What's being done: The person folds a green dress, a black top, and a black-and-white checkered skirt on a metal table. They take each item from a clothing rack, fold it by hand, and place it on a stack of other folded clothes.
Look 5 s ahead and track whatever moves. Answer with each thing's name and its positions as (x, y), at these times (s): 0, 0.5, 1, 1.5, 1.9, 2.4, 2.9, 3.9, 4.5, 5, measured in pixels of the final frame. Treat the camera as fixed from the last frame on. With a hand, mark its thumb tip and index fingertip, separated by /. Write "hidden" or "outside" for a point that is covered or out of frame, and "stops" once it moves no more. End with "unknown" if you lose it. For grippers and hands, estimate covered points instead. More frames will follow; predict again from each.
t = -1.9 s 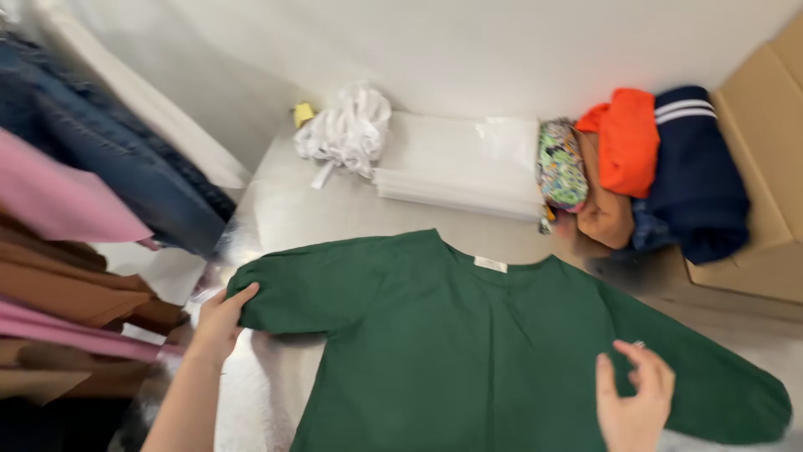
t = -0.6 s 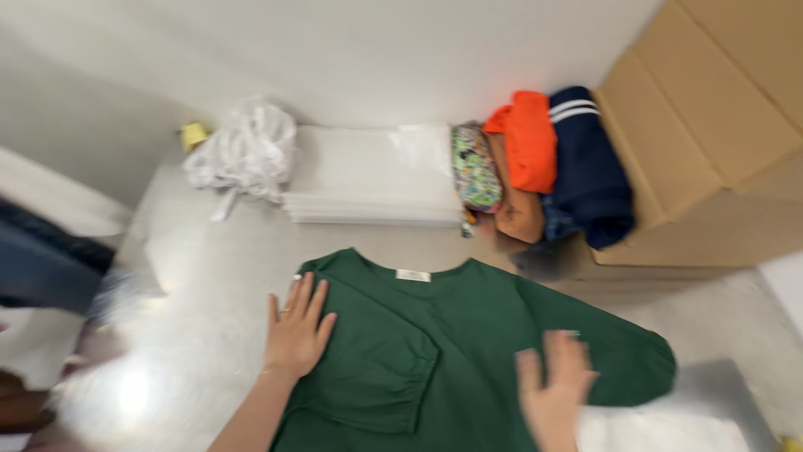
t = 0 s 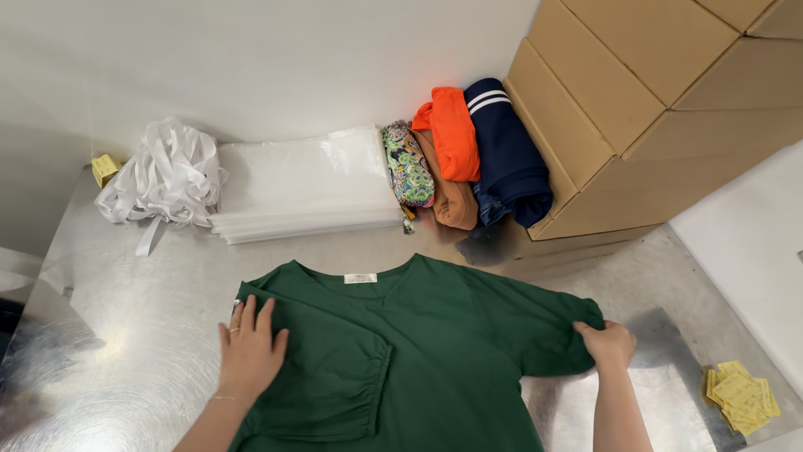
green long-sleeved dress: (395, 370) (385, 370) (370, 379) (362, 377) (364, 367) (362, 375) (374, 378) (372, 350) (369, 369) (371, 385)
left hand: (284, 331)/(270, 302) (395, 362)/(401, 341) (397, 328)/(384, 327) (371, 371)/(373, 344) (334, 372)/(337, 340) (343, 374)/(356, 369) (385, 390)/(409, 387) (266, 294)/(261, 295) (225, 335)/(252, 343) (257, 339)/(276, 333)
right hand: (576, 321)/(602, 324) (567, 309)/(587, 317) (427, 431)/(422, 381) (450, 298)/(446, 273) (446, 263)/(442, 260) (431, 394)/(424, 377) (469, 358)/(463, 342) (440, 266)/(451, 263) (480, 308)/(473, 312) (472, 319)/(463, 317)

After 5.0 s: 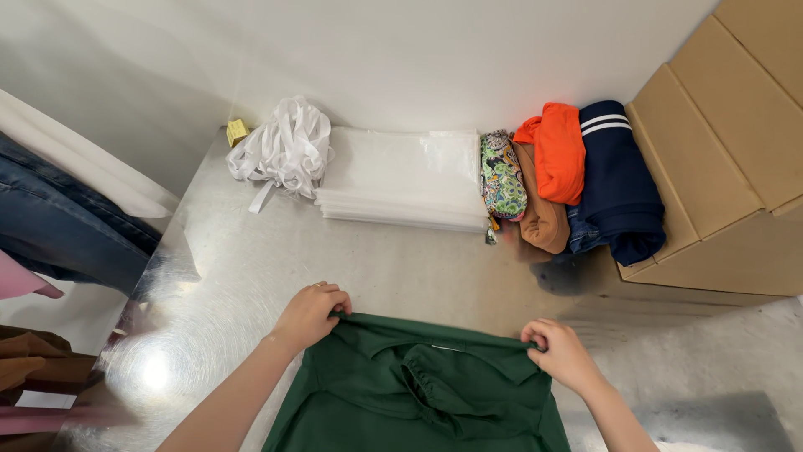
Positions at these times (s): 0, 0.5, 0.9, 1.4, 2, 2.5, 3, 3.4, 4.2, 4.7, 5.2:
green long-sleeved dress: (424, 389) (421, 408) (420, 436) outside outside outside (432, 448) outside outside outside (423, 425)
left hand: (329, 316)/(346, 316) (338, 343)/(341, 332) (312, 383)/(325, 384) (322, 392)/(336, 383) (321, 433)/(329, 409) (319, 425)/(315, 426) (287, 386)/(307, 389) (314, 416)/(313, 402) (320, 440)/(321, 406) outside (305, 420)/(317, 412)
right hand: (537, 352)/(528, 348) (517, 375)/(514, 347) (538, 423)/(528, 417) (539, 419)/(534, 416) (519, 444)/(520, 428) (533, 429)/(543, 434) (550, 401)/(540, 388) (524, 407)/(542, 405) (514, 440)/(506, 387) outside (534, 422)/(526, 400)

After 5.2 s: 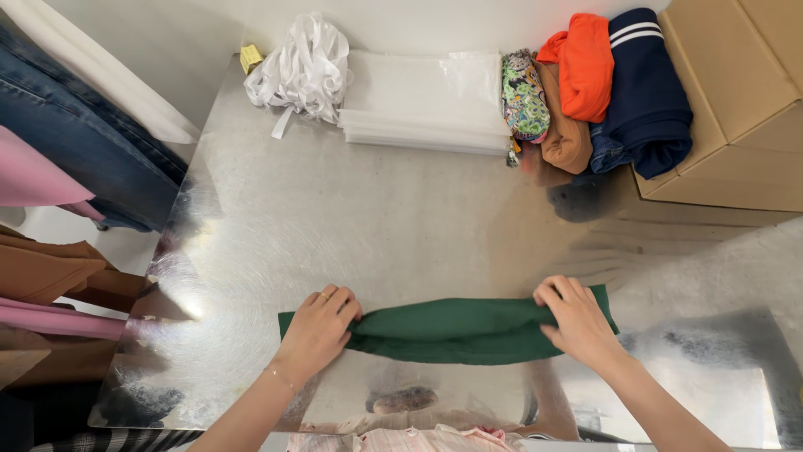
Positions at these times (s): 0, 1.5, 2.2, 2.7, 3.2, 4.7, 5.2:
green long-sleeved dress: (449, 330) (527, 330) (551, 299) (549, 165) (540, 96) (550, 70) (550, 70)
left hand: (341, 326)/(352, 318) (531, 328)/(503, 284) (565, 305)/(553, 305) (550, 138)/(541, 143) (534, 86)/(512, 72) (358, 156)/(354, 141) (210, 246)/(216, 225)
right hand: (552, 329)/(545, 309) (502, 342)/(486, 346) (570, 297)/(545, 305) (544, 194)/(578, 181) (545, 126)/(566, 125) (562, 111)/(555, 107) (407, 139)/(399, 137)

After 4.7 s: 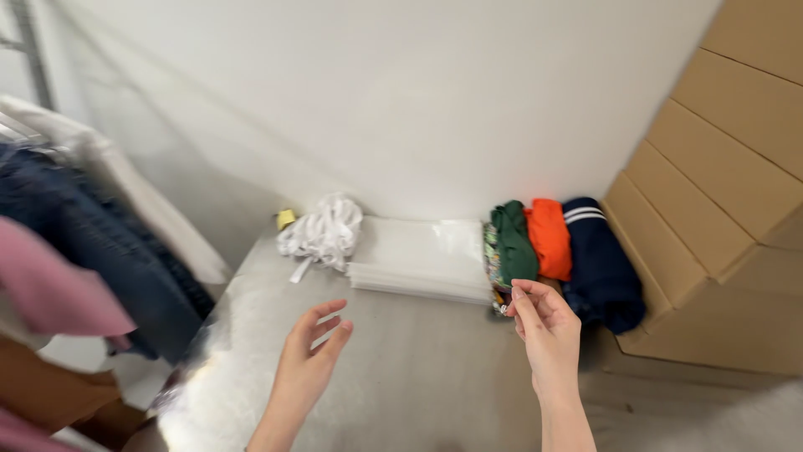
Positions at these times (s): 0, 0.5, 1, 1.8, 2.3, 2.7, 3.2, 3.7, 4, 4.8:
left hand: (346, 324)/(346, 308) (203, 410)/(213, 387) outside unknown
right hand: (516, 291)/(511, 287) (385, 316)/(379, 313) outside unknown

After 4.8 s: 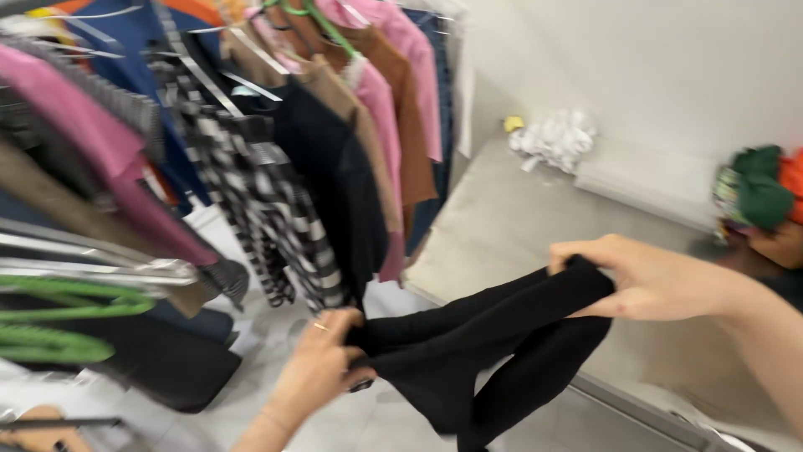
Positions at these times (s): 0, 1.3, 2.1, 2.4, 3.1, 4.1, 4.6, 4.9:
black pants with gold emblem: (483, 352) (651, 321) (628, 398) (654, 394) (645, 314) (595, 315) (608, 323) (617, 327)
left hand: (377, 376)/(362, 356) (569, 246)/(562, 244) (692, 380)/(776, 287) (702, 369)/(663, 315) outside (454, 219)/(438, 235) (453, 226)/(434, 231) (469, 243)/(454, 251)
right hand: (555, 309)/(574, 291) (788, 280)/(787, 258) (682, 352)/(693, 338) (690, 430)/(766, 447) (601, 449)/outside outside outside (768, 368)/(800, 355)

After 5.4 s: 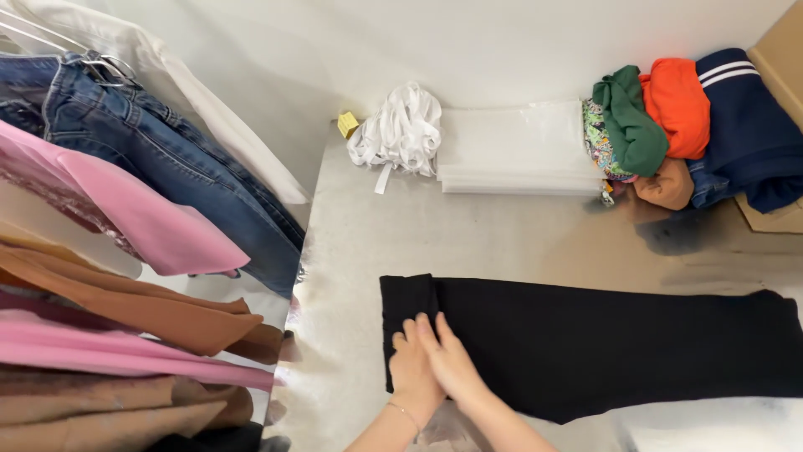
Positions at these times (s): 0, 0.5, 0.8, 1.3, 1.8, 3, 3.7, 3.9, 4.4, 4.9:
black pants with gold emblem: (565, 345) (567, 342) (560, 335) (563, 335) (571, 336) (512, 347) (511, 325) (507, 332) (510, 338) (526, 323)
left hand: (437, 351)/(425, 319) (398, 322)/(434, 321) (408, 299)/(429, 312) (478, 291)/(462, 292) (491, 308)/(489, 272) (448, 334)/(442, 320) (459, 312)/(439, 325) (449, 318)/(428, 329) (475, 331)/(474, 308) (504, 322)/(504, 303)
right hand: (421, 321)/(441, 314) (439, 336)/(441, 304) (366, 361)/(428, 323) (486, 363)/(487, 373) (438, 370)/(469, 334) outside/(464, 388) (475, 394)/(500, 352) (479, 408)/(482, 349) (510, 368)/(522, 351) (499, 379)/(501, 330)

